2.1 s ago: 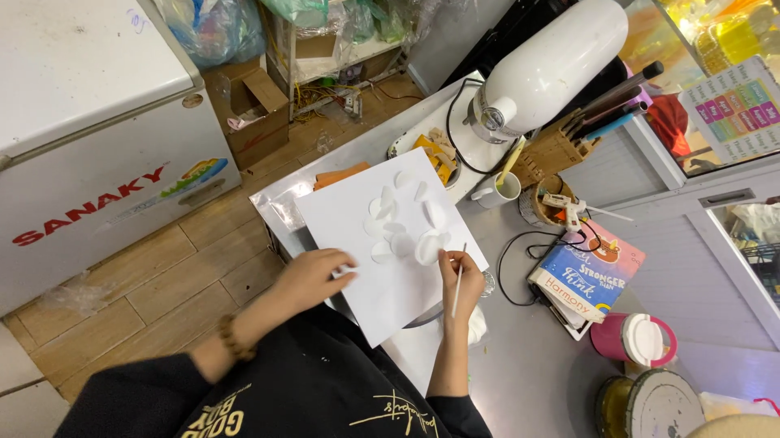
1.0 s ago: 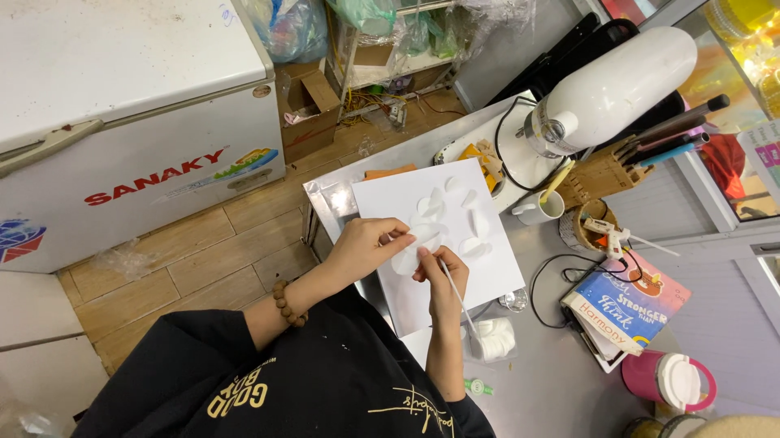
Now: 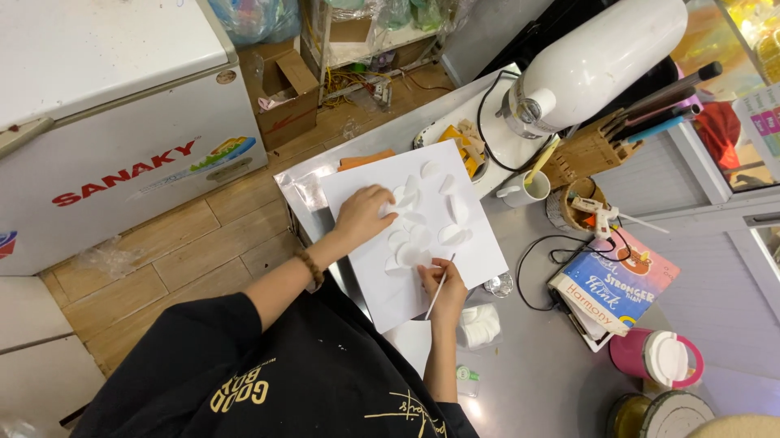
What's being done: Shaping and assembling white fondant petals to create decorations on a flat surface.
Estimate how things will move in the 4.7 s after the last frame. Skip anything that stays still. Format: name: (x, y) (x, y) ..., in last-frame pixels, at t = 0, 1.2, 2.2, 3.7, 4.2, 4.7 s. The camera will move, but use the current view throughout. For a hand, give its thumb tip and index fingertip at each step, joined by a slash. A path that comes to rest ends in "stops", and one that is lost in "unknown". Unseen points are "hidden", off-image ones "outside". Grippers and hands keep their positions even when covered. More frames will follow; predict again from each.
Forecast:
thin white-handled brush: (439, 287) (425, 207) (422, 296) (402, 320) (555, 307) (526, 301)
white fondant petal, creased oval: hidden hidden (391, 297) (379, 268) (372, 246) (372, 242)
white fondant petal, round: (407, 255) (395, 272) stops
left hand: (392, 218)/(392, 203) (322, 214)/(341, 192) (374, 330)/(382, 302) (363, 262)/(387, 252) (356, 237)/(371, 235) (355, 234)/(368, 230)
right hand: (421, 271)/(432, 264) (417, 205)/(424, 203) (397, 279)/(411, 275) (362, 280)/(370, 269) (542, 277)/(539, 284) (508, 287)/(501, 295)

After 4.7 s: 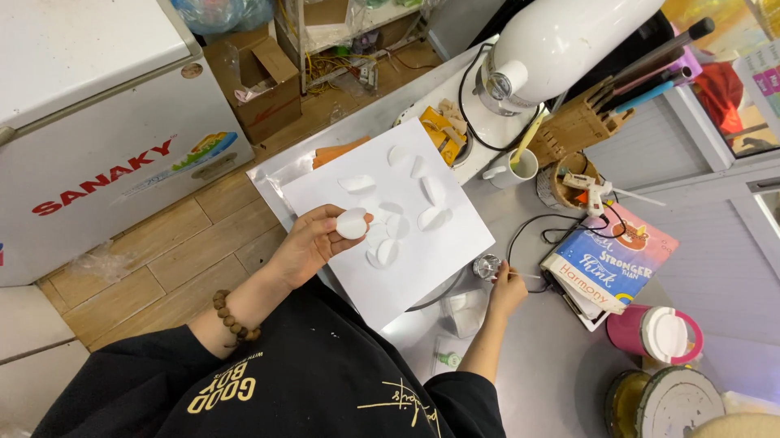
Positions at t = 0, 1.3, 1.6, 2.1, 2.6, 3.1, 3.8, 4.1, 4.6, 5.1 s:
thin white-handled brush: (524, 275) (467, 320) (468, 325) (531, 272) (508, 267) (484, 324) (449, 317) (449, 325) (461, 322) (527, 276)
white fondant petal, creased oval: (352, 224) (380, 266) (386, 263) (356, 249) (360, 253) (366, 280) (344, 294) (336, 295) (343, 291) (314, 277)
left hand: (333, 216)/(348, 212) (357, 265)/(378, 254) (365, 257)/(389, 250) (340, 249)/(357, 235) (350, 266)/(360, 247) (357, 296)/(373, 250) (340, 305)/(355, 263) (337, 307)/(341, 265) (345, 310)/(350, 263) (317, 295)/(313, 252)
right hand: (505, 262)/(499, 271) (435, 298)/(409, 283) (430, 295)/(414, 277) (522, 259)/(509, 267) (506, 258)/(500, 267) (445, 311)/(417, 293) (395, 290)/(377, 283) (395, 301)/(385, 296) (422, 322)/(396, 314) (510, 264)/(504, 274)

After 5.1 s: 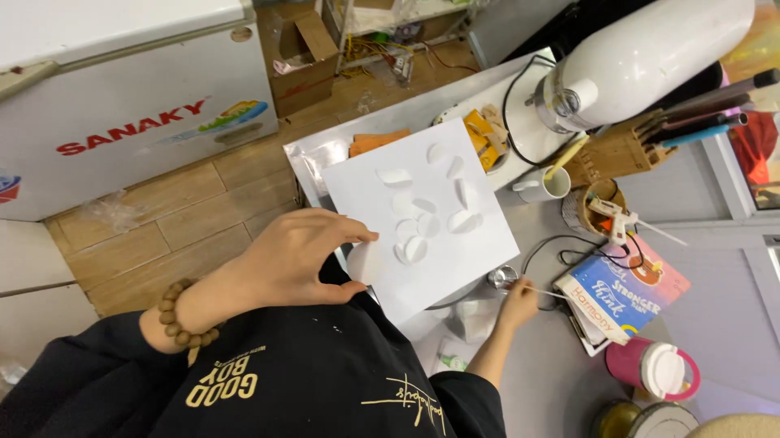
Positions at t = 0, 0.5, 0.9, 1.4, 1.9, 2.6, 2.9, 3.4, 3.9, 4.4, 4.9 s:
thin white-handled brush: (539, 291) (531, 282) (541, 288) (510, 344) (499, 357) (480, 328) (445, 301) (440, 302) (455, 307) (462, 306) (462, 280)
white fondant petal, creased oval: (362, 262) (368, 267) (367, 266) (407, 299) (402, 295) (404, 296) (403, 290) (409, 274) (437, 256) (434, 267) (436, 228)
left hand: (360, 281)/(367, 237) (363, 285)/(371, 241) (362, 285)/(369, 240) (398, 313)/(421, 273) (394, 312)/(411, 272) (396, 314)/(410, 268) (392, 307)/(404, 272) (398, 288)/(415, 229) (433, 256)/(448, 241) (435, 223)/(440, 211) (432, 215)/(426, 212)
right hand: (524, 276)/(515, 285) (512, 272)/(507, 280) (527, 271)/(521, 277) (460, 322)/(443, 312) (442, 338)/(427, 330) (476, 281)/(451, 272) (418, 291)/(403, 266) (418, 278)/(414, 279) (434, 269)/(434, 266) (442, 272)/(443, 269) (445, 235)/(443, 234)

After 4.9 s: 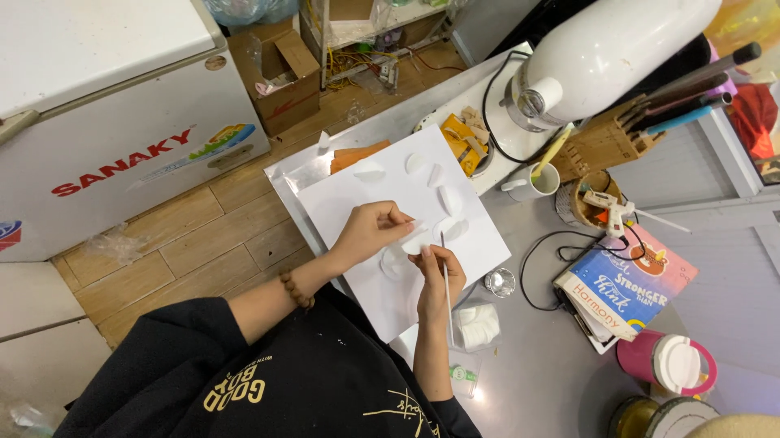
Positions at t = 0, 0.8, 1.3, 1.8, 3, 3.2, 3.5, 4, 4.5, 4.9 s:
thin white-handled brush: (447, 292) (441, 291) (427, 297) (429, 301) (421, 308) (439, 294) (435, 281) (435, 294) (445, 306) (446, 310)
white fondant petal, creased oval: (416, 242) (411, 241) (399, 249) (397, 239) (345, 255) (357, 247) hidden hidden hidden hidden
left hand: (409, 230)/(404, 228) (406, 244)/(403, 240) (396, 247)/(398, 221) (386, 256)/(378, 232) (353, 279)/(355, 247) (367, 272)/(369, 233) (401, 254)/(389, 249) (408, 250)/(401, 248) (395, 302)/(408, 241) (390, 300)/(403, 262)
right hand: (426, 249)/(425, 247) (420, 247)/(420, 246) (406, 255)/(406, 255) (400, 248)/(403, 246) (398, 275)/(411, 283) (419, 268)/(437, 281) (420, 261)/(437, 273) (420, 259)/(435, 276) (418, 271)/(438, 285) (414, 275)/(433, 284)

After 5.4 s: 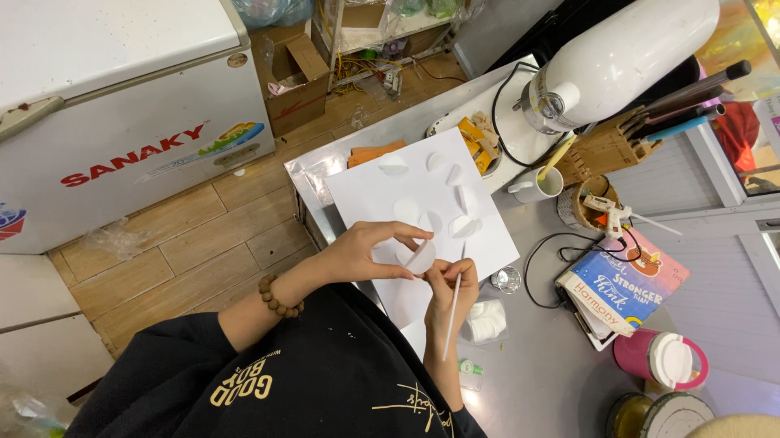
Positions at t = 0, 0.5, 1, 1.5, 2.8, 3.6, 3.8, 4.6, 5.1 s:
thin white-handled brush: (455, 301) (448, 306) (422, 299) (427, 292) (521, 284) (477, 325) (476, 328) (445, 301) (553, 313)
white fondant petal, round: (419, 258) (392, 247) (403, 257) (403, 259) (360, 225) (393, 276) (389, 276) (395, 273) (367, 248)
left hand: (412, 280)/(427, 234) (375, 251)/(391, 228) (387, 262)/(401, 246) (388, 261)/(400, 244) (348, 229)/(362, 210) (372, 282)/(401, 257) (368, 283)/(400, 259) (379, 279)/(405, 254) (359, 269)/(367, 242)
right hand: (430, 262)/(451, 278) (410, 271)/(438, 267) (403, 254)/(398, 266) (410, 258)/(408, 259) (526, 274)/(520, 284) (446, 321)/(436, 299) (444, 324)/(435, 298) (430, 299)/(429, 285) (547, 292)/(533, 293)

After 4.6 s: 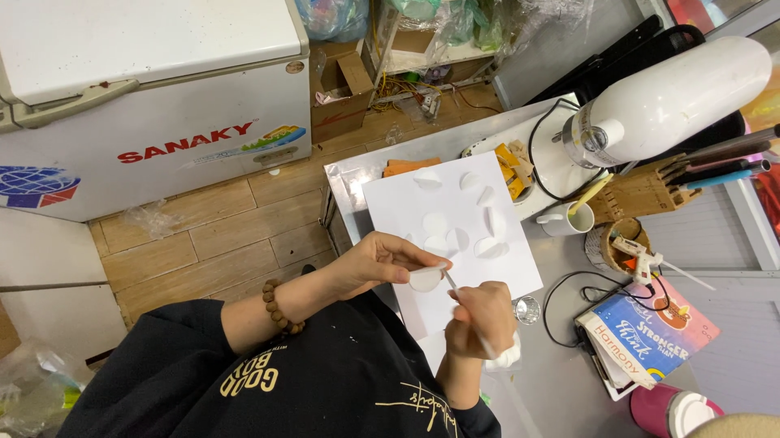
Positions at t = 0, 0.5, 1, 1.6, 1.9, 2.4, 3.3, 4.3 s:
thin white-handled brush: (469, 313) (565, 348) (529, 322) (532, 331) (521, 316) (491, 324) (473, 318) (541, 328)
white fondant petal, round: (425, 277) (397, 252) (399, 260) (402, 268) (404, 274) (407, 278) (407, 279) (377, 269)
left hand: (407, 283)/(434, 262) (385, 272)/(396, 246) (389, 279)/(399, 254) (391, 286)/(403, 262) (392, 291)/(405, 268) (394, 294)/(414, 258) (394, 297)/(412, 261) (364, 287)/(378, 251)
right hand: (455, 309)/(454, 295) (562, 326)/(546, 325) (531, 312)/(526, 317) (529, 314)/(512, 312) (504, 294)/(492, 296) (464, 305)/(449, 295) (444, 304)/(425, 298) (531, 310)/(523, 315)

